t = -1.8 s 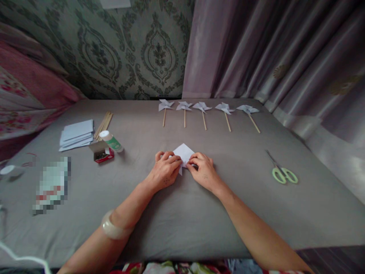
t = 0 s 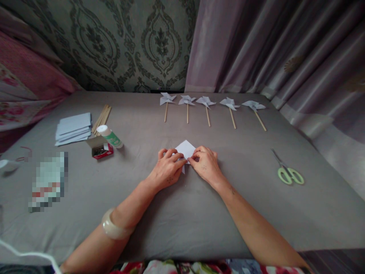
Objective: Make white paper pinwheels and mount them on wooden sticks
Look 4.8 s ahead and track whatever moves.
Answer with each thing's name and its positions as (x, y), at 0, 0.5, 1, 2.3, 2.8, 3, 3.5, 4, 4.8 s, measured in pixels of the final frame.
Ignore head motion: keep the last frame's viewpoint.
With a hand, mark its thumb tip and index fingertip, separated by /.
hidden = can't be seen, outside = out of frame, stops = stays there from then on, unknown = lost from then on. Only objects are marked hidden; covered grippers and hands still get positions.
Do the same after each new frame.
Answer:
left hand: (181, 165)/(188, 163) (182, 165)/(188, 163) (182, 165)/(188, 163) (182, 165)/(188, 164) (171, 154)/(176, 153) (167, 151)/(172, 150) (170, 154)/(175, 152) (172, 156)/(175, 156) (172, 156)/(173, 156)
right hand: (190, 157)/(190, 162) (190, 157)/(191, 162) (190, 157)/(191, 162) (192, 162)/(187, 162) (192, 162)/(187, 162) (191, 162)/(186, 162) (192, 157)/(186, 160) (201, 151)/(195, 148) (207, 155)/(200, 149)

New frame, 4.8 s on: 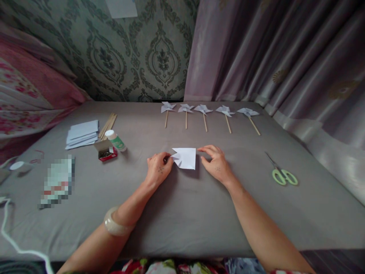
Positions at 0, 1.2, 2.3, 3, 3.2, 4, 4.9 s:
left hand: (171, 158)/(172, 159) (169, 150)/(172, 148) (176, 169)/(178, 172) (175, 170)/(178, 173) (175, 170)/(178, 173) (177, 170)/(178, 174) (177, 169)/(181, 170)
right hand: (203, 157)/(197, 151) (188, 168)/(184, 168) (184, 171)/(183, 170) (183, 167)/(183, 171) (184, 166)/(184, 170) (184, 163)/(185, 167) (183, 162)/(186, 166)

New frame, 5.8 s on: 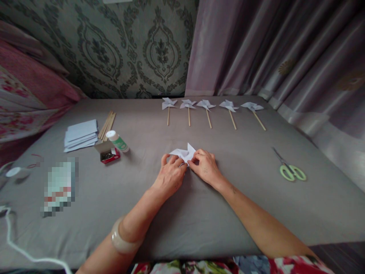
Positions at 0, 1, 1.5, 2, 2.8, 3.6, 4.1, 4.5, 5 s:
left hand: (183, 169)/(187, 168) (182, 170)/(186, 169) (182, 170)/(187, 170) (182, 170)/(187, 169) (183, 169)/(186, 172) (171, 155)/(173, 158) stops
right hand: (189, 161)/(192, 165) (189, 161)/(192, 164) (189, 159)/(193, 163) (193, 163)/(186, 161) (190, 163)/(184, 164) (189, 160)/(185, 165) (197, 157)/(186, 159) stops

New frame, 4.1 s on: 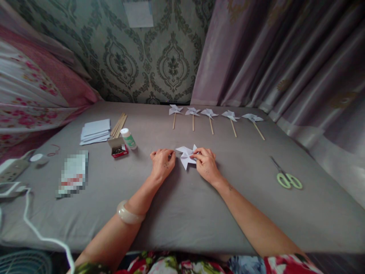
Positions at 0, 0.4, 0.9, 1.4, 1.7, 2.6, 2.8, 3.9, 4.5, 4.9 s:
left hand: (174, 154)/(176, 155) (175, 154)/(176, 156) (175, 155)/(177, 157) (177, 156)/(179, 159) (178, 157)/(179, 159) (181, 159)/(181, 160) (181, 157)/(181, 158) (180, 158)/(184, 159) (179, 158)/(182, 158) (178, 165)/(183, 166)
right hand: (198, 159)/(188, 160) (197, 159)/(191, 158) (197, 161)/(190, 159) (194, 162)/(189, 162) (195, 160)/(189, 161) (202, 151)/(198, 150) (203, 151)/(199, 149) (195, 162)/(188, 158) (190, 163)/(189, 163) (190, 167)/(189, 169)

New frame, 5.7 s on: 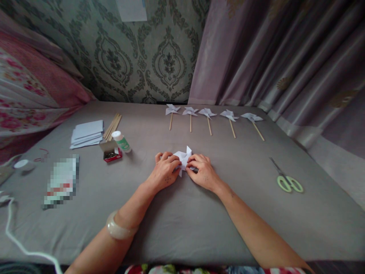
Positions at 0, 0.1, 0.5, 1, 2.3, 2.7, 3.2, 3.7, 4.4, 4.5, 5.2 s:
right hand: (187, 168)/(186, 171) (187, 167)/(187, 169) (186, 164)/(186, 166) (185, 162)/(186, 166) (186, 160)/(186, 162) (186, 160)/(186, 163) (187, 160)/(186, 163) (186, 160)/(186, 162) (193, 161)/(187, 159) (192, 163)/(185, 160) (187, 165)/(181, 162)

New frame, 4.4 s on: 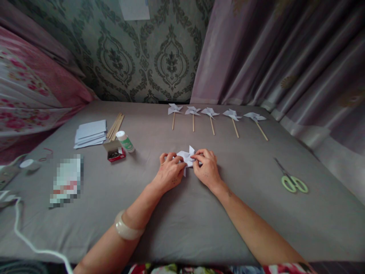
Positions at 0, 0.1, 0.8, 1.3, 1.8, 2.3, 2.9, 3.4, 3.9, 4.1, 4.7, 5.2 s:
left hand: (183, 168)/(187, 167) (183, 168)/(187, 168) (183, 168)/(188, 167) (181, 168)/(187, 168) (168, 155)/(173, 153) (168, 153)/(173, 150) (168, 152)/(173, 151) (172, 156)/(175, 154) (181, 161)/(176, 168) (178, 159)/(174, 167) (172, 154)/(170, 164) (172, 154)/(170, 163)
right hand: (197, 161)/(190, 159) (195, 162)/(188, 160) (191, 165)/(184, 162) (190, 163)/(185, 163) (191, 165)/(184, 166) (190, 162)/(186, 166) (196, 157)/(185, 160) (196, 160)/(195, 162) (204, 158)/(200, 154) (202, 161)/(194, 159) (195, 165)/(187, 165) (196, 164)/(186, 166)

